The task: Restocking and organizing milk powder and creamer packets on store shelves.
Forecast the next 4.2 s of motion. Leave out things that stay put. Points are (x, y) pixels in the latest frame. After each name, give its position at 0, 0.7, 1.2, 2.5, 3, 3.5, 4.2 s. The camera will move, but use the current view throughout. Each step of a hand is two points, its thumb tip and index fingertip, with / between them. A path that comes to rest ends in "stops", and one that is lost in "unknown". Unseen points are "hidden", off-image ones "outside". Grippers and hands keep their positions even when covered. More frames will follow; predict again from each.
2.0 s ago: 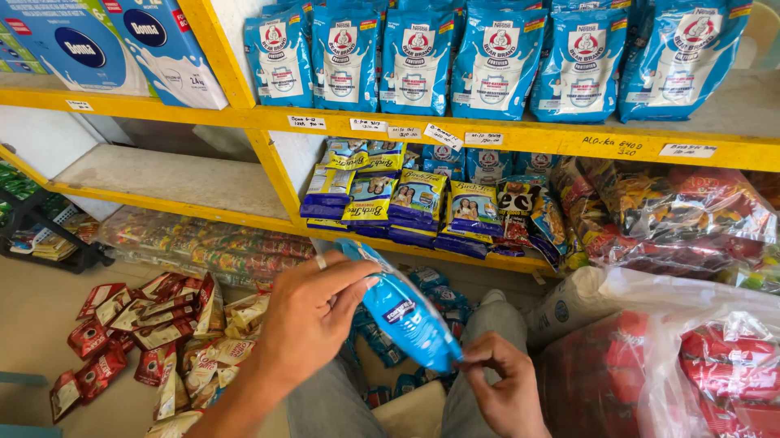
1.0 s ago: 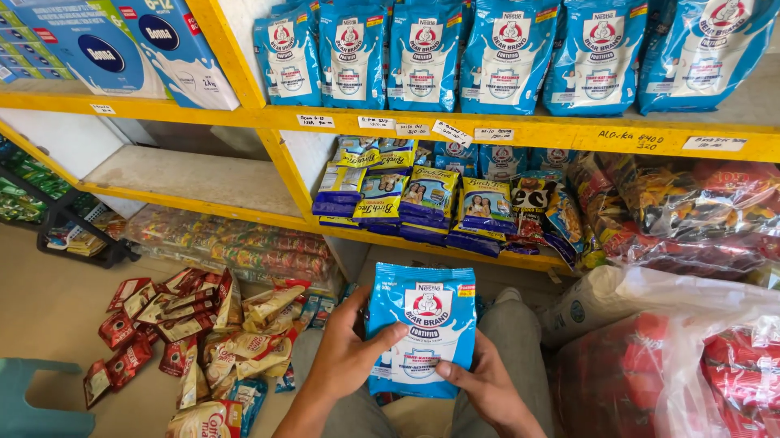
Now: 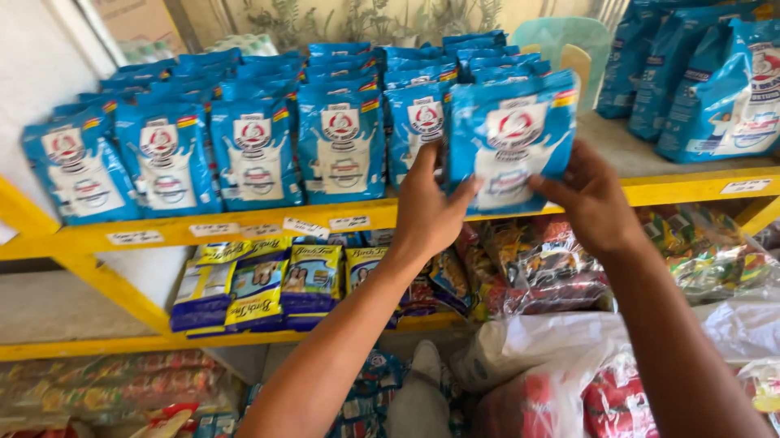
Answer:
blue Bear Brand milk powder pouch: (512, 144) (522, 134) (530, 124) (542, 121) stops
blue Bear Brand milk powder pouch: (417, 131) (417, 131) (417, 131) (441, 138) (443, 108) (433, 133) (448, 132)
left hand: (480, 179)/(458, 150) (499, 149)/(473, 137) (487, 151)/(468, 129) unknown
right hand: (531, 184)/(532, 154) (538, 163)/(558, 137) (490, 143)/(521, 94) (432, 104)/(422, 68) (458, 57)/(459, 54) (432, 113)/(442, 75) (415, 207)/(431, 192)

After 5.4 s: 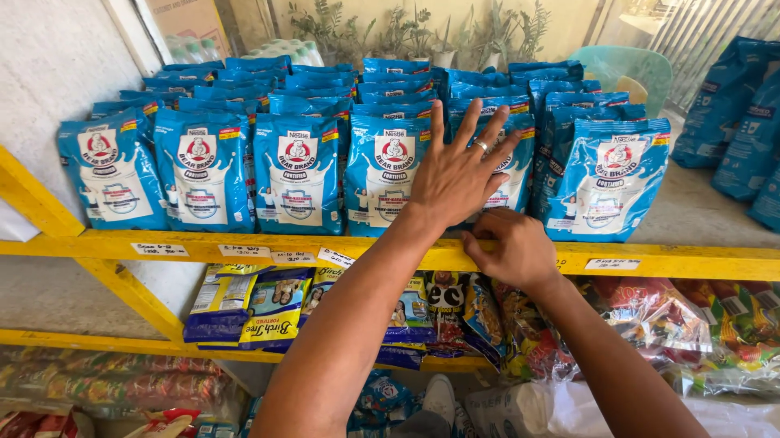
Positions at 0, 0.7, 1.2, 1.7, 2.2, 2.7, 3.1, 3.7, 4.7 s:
blue Bear Brand milk powder pouch: (502, 173) hidden hidden hidden hidden (498, 157) stops
left hand: (505, 179)/(517, 133) outside outside outside outside (310, 427)/(315, 421) outside outside outside
right hand: (465, 238)/(475, 235) (356, 433)/(348, 417) (393, 435)/(399, 408) (399, 425)/(401, 418) outside (375, 410)/(375, 378) (436, 406)/(431, 394) outside outside

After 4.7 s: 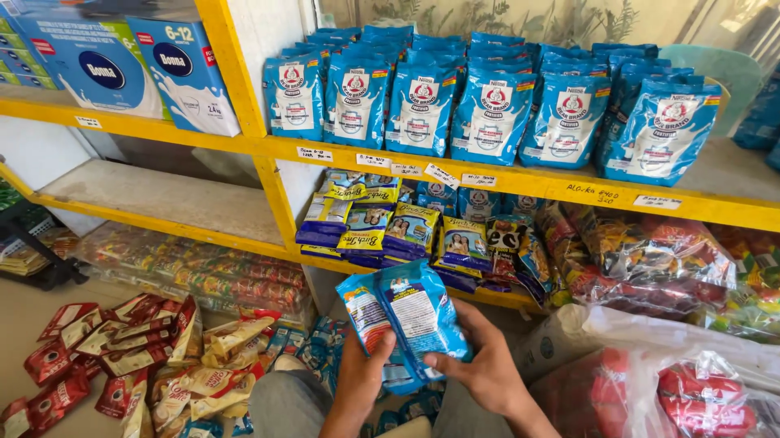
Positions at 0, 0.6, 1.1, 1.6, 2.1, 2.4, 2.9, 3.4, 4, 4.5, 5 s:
blue Bear Brand milk powder pouch: (405, 326) (440, 383) (422, 385) (406, 366) (398, 352) (416, 325) (492, 240) (616, 137) outside (692, 96) (640, 116)
left hand: (387, 332)/(368, 302) (389, 388)/(399, 371) (402, 340)/(392, 332) (417, 277)/(407, 283) (395, 291)/(383, 295) (431, 257)/(416, 267) (483, 163)/(467, 177) (606, 175)/(601, 142) outside (700, 62)/(687, 58) (620, 76)/(631, 79)
right hand: (428, 364)/(440, 304) (476, 397)/(475, 338) (493, 364)/(487, 330) (481, 368)/(479, 350) (479, 355)/(479, 342) (428, 399)/(464, 330) (480, 281)/(522, 244) (644, 189)/(659, 142) outside (690, 121)/(703, 94) (643, 145)/(665, 127)

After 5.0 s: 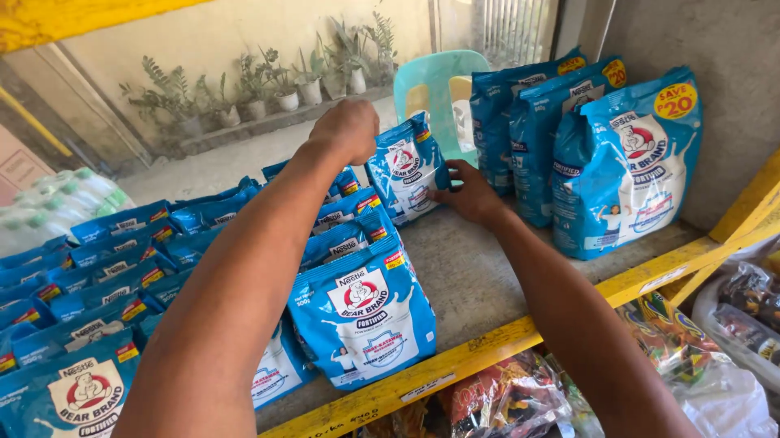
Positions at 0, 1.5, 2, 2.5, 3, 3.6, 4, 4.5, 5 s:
blue Bear Brand milk powder pouch: (407, 170) (425, 164) hidden hidden hidden hidden hidden hidden hidden
left hand: (355, 145)/(370, 141) outside outside outside outside outside outside outside outside
right hand: (428, 198)/(441, 165) (491, 233)/(500, 234) outside outside outside outside outside outside outside

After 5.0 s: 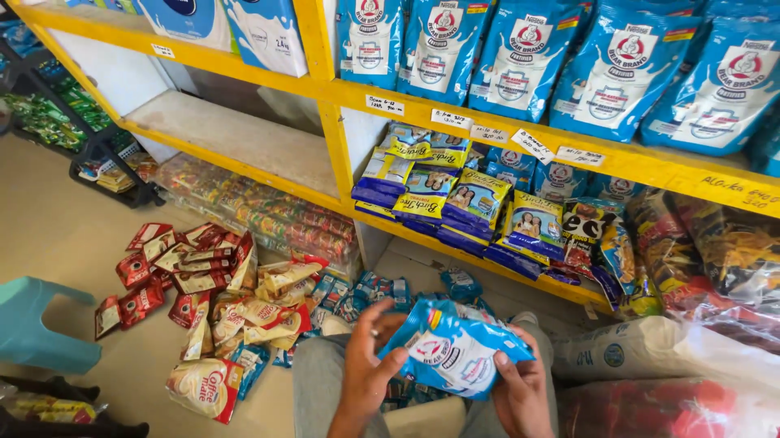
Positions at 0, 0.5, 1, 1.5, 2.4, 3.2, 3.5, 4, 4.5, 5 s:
blue Bear Brand milk powder pouch: (456, 349) (450, 391) (415, 415) (445, 383) (449, 348) (414, 333) (427, 317) (417, 367) (416, 375) (431, 333)
left hand: (402, 345)/(398, 308) (407, 363)/(396, 354) (408, 363)/(384, 362) (461, 310)/(447, 315) (426, 346)/(420, 341) (410, 321)/(405, 317) (397, 343)/(393, 338) (387, 336)/(372, 340) (395, 355)/(396, 345) (389, 278)/(396, 265)
right hand: (502, 355)/(508, 327) (526, 373)/(532, 353) (497, 403)/(494, 393) (498, 358)/(467, 328) (490, 349)/(460, 344) (450, 380)/(445, 358) (482, 366)/(478, 359) (484, 372)/(469, 364) (493, 384)/(425, 345) (441, 375)/(432, 339)

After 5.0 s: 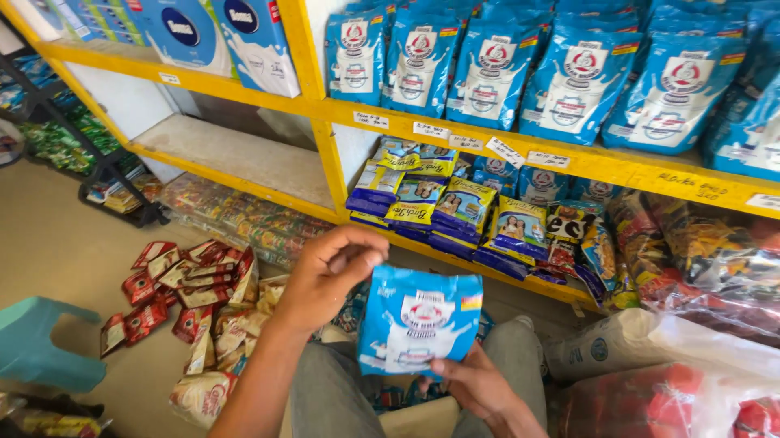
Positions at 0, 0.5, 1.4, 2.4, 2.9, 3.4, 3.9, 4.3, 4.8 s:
blue Bear Brand milk powder pouch: (420, 322) (532, 243) outside outside outside hidden hidden hidden hidden
blue Bear Brand milk powder pouch: hidden hidden hidden hidden hidden (446, 401) (446, 401) (452, 425) (450, 418)
left hand: (377, 273)/(384, 260) (477, 273)/(474, 219) outside outside outside (453, 236)/(449, 231) (404, 404)/(404, 413) (437, 431)/(432, 431) (443, 420)/(437, 415)
right hand: (436, 365)/(428, 332) (531, 292)/(527, 261) outside outside outside (633, 261)/(645, 243) (467, 420)/(461, 400) (469, 424)/(472, 412) (470, 429)/(462, 400)

